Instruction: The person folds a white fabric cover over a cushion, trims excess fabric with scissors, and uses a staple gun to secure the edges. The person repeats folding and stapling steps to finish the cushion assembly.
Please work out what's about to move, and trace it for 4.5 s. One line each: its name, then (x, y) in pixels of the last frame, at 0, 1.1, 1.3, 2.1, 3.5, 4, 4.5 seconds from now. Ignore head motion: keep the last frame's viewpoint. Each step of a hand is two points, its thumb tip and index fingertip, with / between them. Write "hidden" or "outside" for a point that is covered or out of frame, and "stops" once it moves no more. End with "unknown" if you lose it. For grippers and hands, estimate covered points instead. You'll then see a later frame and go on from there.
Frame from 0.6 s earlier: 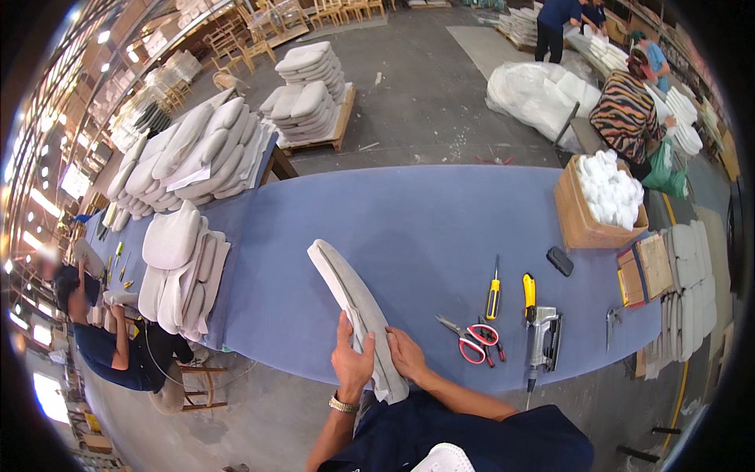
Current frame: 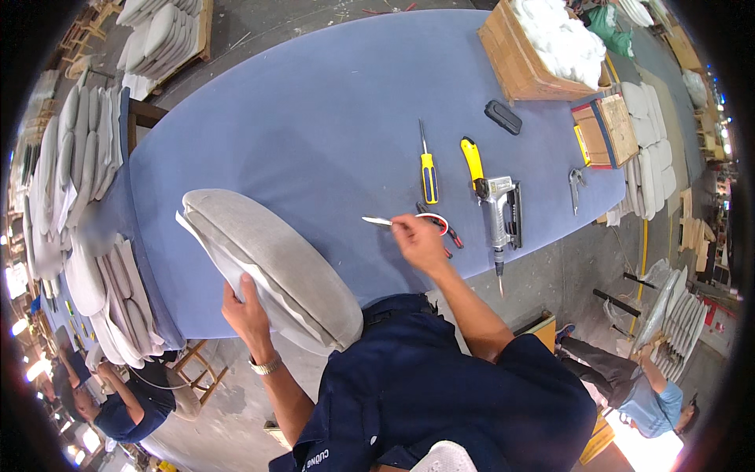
gray cushion with white fabric cover: (274, 269) (259, 254) (259, 253) (265, 247) (252, 270) (233, 273) (258, 265)
yellow utility knife: (473, 164) (359, 81) (229, 147) (198, 215) (226, 243) (280, 285) (313, 305)
left hand: (244, 275)/(242, 272) (219, 229)/(203, 226) (204, 204)/(192, 211) (209, 199)/(218, 205) (196, 215)/(205, 223) (163, 240)/(173, 249) (233, 244)/(229, 247)
right hand: (395, 227)/(394, 222) (362, 75)/(356, 65) (238, 139)/(232, 121) (210, 210)/(197, 200) (241, 236)/(226, 228) (289, 275)/(274, 268) (315, 291)/(302, 283)

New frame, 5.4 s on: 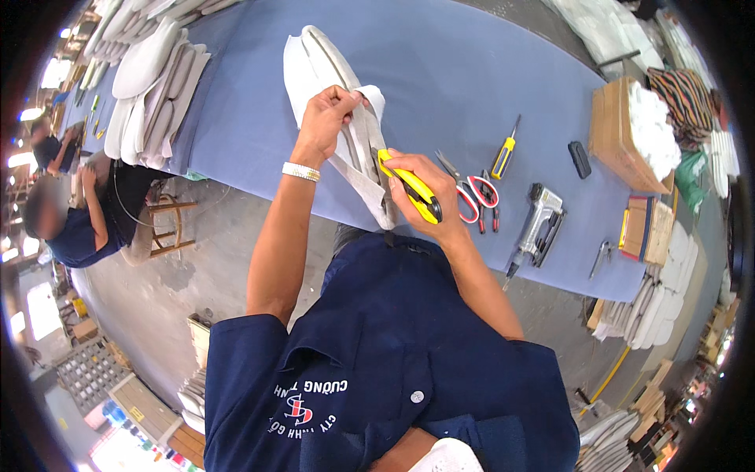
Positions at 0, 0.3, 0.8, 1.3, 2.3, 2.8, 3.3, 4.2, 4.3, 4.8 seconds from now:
gray cushion with white fabric cover: (348, 127) (348, 129) (355, 123) (355, 113) (355, 114) (359, 115) (368, 116) (333, 138) (319, 149) (279, 163)
yellow utility knife: (409, 186) (411, 221) (414, 232) (423, 222) (414, 211) (419, 232) (427, 250) (530, 195) stops
red and white handled scissors: (467, 189) (467, 189) (467, 189) (467, 189) (467, 189) (467, 189) (467, 189) (467, 189) (461, 189) (492, 174)
left hand: (360, 93)/(353, 102) (357, 90)/(348, 100) (364, 105)/(361, 118) (383, 149)/(371, 157) (360, 142)/(354, 158) (364, 142)/(359, 157) (349, 116)/(356, 123) (293, 144)/(296, 155) (273, 169)/(277, 179) (315, 170)/(317, 179)
right hand: (396, 179)/(391, 164) (401, 212)/(399, 198) (410, 224)/(409, 207) (417, 216)/(415, 198) (406, 198)/(406, 181) (413, 219)/(411, 202) (418, 238)/(418, 221) (478, 202)/(488, 187) (462, 200)/(473, 182) (508, 167)/(516, 145)

